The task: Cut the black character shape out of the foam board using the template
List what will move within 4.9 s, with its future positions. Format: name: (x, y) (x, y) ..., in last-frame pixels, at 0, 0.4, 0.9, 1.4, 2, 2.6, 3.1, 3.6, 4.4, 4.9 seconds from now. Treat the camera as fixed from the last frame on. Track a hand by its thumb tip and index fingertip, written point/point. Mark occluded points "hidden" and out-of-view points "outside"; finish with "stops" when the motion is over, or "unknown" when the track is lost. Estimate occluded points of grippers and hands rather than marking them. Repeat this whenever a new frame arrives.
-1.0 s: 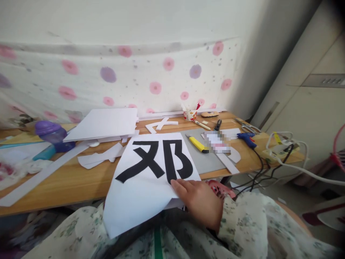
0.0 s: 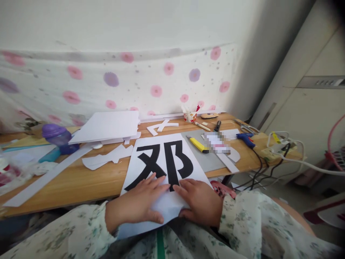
white paper template with black character: (161, 173) (160, 169) (162, 169) (162, 167) (165, 168) (164, 169) (167, 168) (164, 166) (164, 154) (164, 154)
left hand: (163, 222)/(170, 187) (164, 213)/(172, 187) (165, 210)/(171, 187) (168, 208)/(173, 185) (166, 213)/(179, 191) (155, 215)/(178, 195) (157, 218)/(179, 196) (174, 194)/(183, 177) (175, 180)/(188, 176) (175, 178)/(185, 173)
right hand: (181, 217)/(174, 189) (197, 210)/(185, 179) (199, 209)/(199, 205) (204, 198)/(210, 203) (213, 194)/(216, 197) (198, 178)/(192, 167) (196, 183)/(192, 169) (194, 184)/(190, 170) unknown

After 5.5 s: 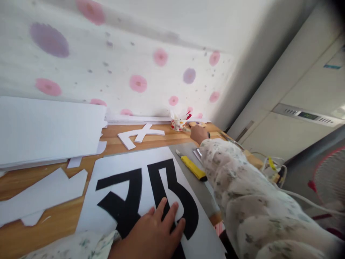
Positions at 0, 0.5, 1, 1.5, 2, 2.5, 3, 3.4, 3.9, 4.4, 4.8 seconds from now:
cream multicolor pen: hidden (191, 173) (189, 179) (187, 179) (186, 179) (186, 177) (192, 176) (192, 177) (193, 178) (197, 180) (201, 184)
left hand: (172, 254)/(183, 222) outside/(184, 223) outside/(178, 217) (165, 257)/(179, 223) (161, 238)/(179, 222) (165, 251)/(176, 220) (173, 247)/(174, 215) (172, 242)/(172, 204) (171, 240)/(170, 208) stops
right hand: (185, 129)/(187, 128) (174, 176)/(176, 179) (172, 177)/(179, 181) (171, 178)/(178, 180) (171, 178)/(178, 180) (173, 176)/(180, 178) (172, 179)/(181, 182) (171, 181)/(180, 184) (171, 182)/(181, 185) (174, 185)/(185, 188) (178, 188)/(188, 193)

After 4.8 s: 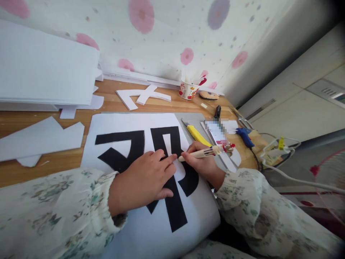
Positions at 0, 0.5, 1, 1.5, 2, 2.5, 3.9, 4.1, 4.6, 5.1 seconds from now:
cream multicolor pen: (202, 153) (200, 150) (200, 150) (203, 151) (206, 155) (209, 161) (215, 169) (216, 172) (211, 177) (212, 177)
left hand: (169, 194)/(172, 169) (169, 193)/(171, 169) (169, 194)/(171, 170) (169, 194)/(171, 169) (170, 194)/(174, 168) (170, 193)/(180, 167) (170, 191)/(183, 172) stops
right hand: (182, 154)/(192, 159) (181, 150)/(190, 154) (181, 150)/(190, 155) (183, 152)/(192, 157) (185, 155)/(195, 161) (187, 160)/(197, 167) (191, 167)/(200, 173) (191, 169)/(199, 176) (183, 176)/(191, 182) (184, 175)/(192, 182)

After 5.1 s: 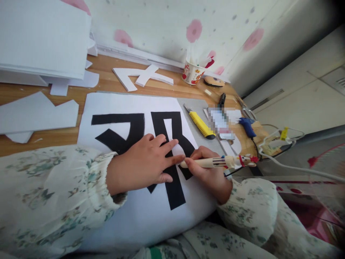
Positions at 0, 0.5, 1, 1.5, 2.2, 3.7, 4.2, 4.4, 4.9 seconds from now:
cream multicolor pen: (213, 163) (219, 159) (218, 160) (220, 156) (213, 164) (219, 172) (219, 171) (229, 170) (227, 186)
left hand: (169, 178)/(182, 157) (169, 177)/(183, 158) (170, 177)/(183, 158) (169, 176)/(183, 160) (169, 177)/(182, 157) (170, 177)/(185, 165) (169, 177)/(184, 165) (169, 175)/(184, 166) (166, 171)/(184, 171)
right hand: (184, 159)/(192, 166) (191, 155)/(199, 164) (190, 156)/(198, 164) (193, 152)/(201, 160) (183, 161)/(192, 168) (189, 170)/(198, 177) (189, 171)/(199, 177) (200, 167)/(206, 176) (192, 175)/(200, 181)

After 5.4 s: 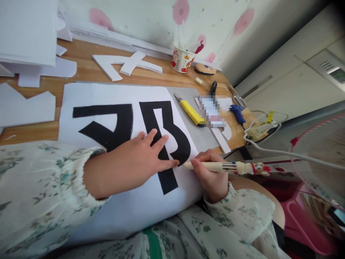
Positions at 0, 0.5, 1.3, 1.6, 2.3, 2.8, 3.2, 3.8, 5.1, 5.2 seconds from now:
cream multicolor pen: (221, 166) (218, 171) (223, 165) (223, 162) (223, 160) (222, 151) (220, 148) (216, 139) (213, 130) (215, 130)
left hand: (156, 162)/(179, 161) (156, 165)/(178, 163) (153, 164)/(177, 163) (152, 165)/(177, 163) (151, 163)/(176, 163) (146, 160)/(176, 163) (146, 159)/(176, 163) (146, 160)/(176, 164) (152, 161)/(176, 156) (154, 163)/(179, 154)
right hand: (190, 160)/(196, 168) (185, 164)/(191, 171) (192, 156)/(199, 165) (195, 153)/(202, 163) (197, 149)/(204, 160) (198, 145)/(205, 155) (199, 142)/(205, 152) (196, 137)/(203, 145) (196, 131)/(202, 136) (196, 133)/(202, 137)

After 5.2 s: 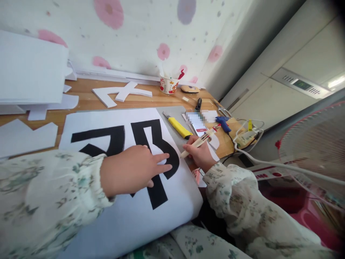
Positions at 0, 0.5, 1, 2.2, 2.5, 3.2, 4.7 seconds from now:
cream multicolor pen: (199, 142) (196, 142) (195, 141) (184, 132) (180, 131) (181, 132) (187, 136)
left hand: (146, 179)/(169, 168) (157, 191)/(174, 164) (158, 193)/(173, 165) (158, 195)/(167, 155) (163, 188)/(168, 156) stops
right hand: (182, 146)/(189, 149) (180, 145)/(189, 149) (180, 144)/(187, 148) (168, 132)/(176, 137) (165, 131)/(173, 135) (167, 132)/(174, 137) (173, 137)/(181, 141)

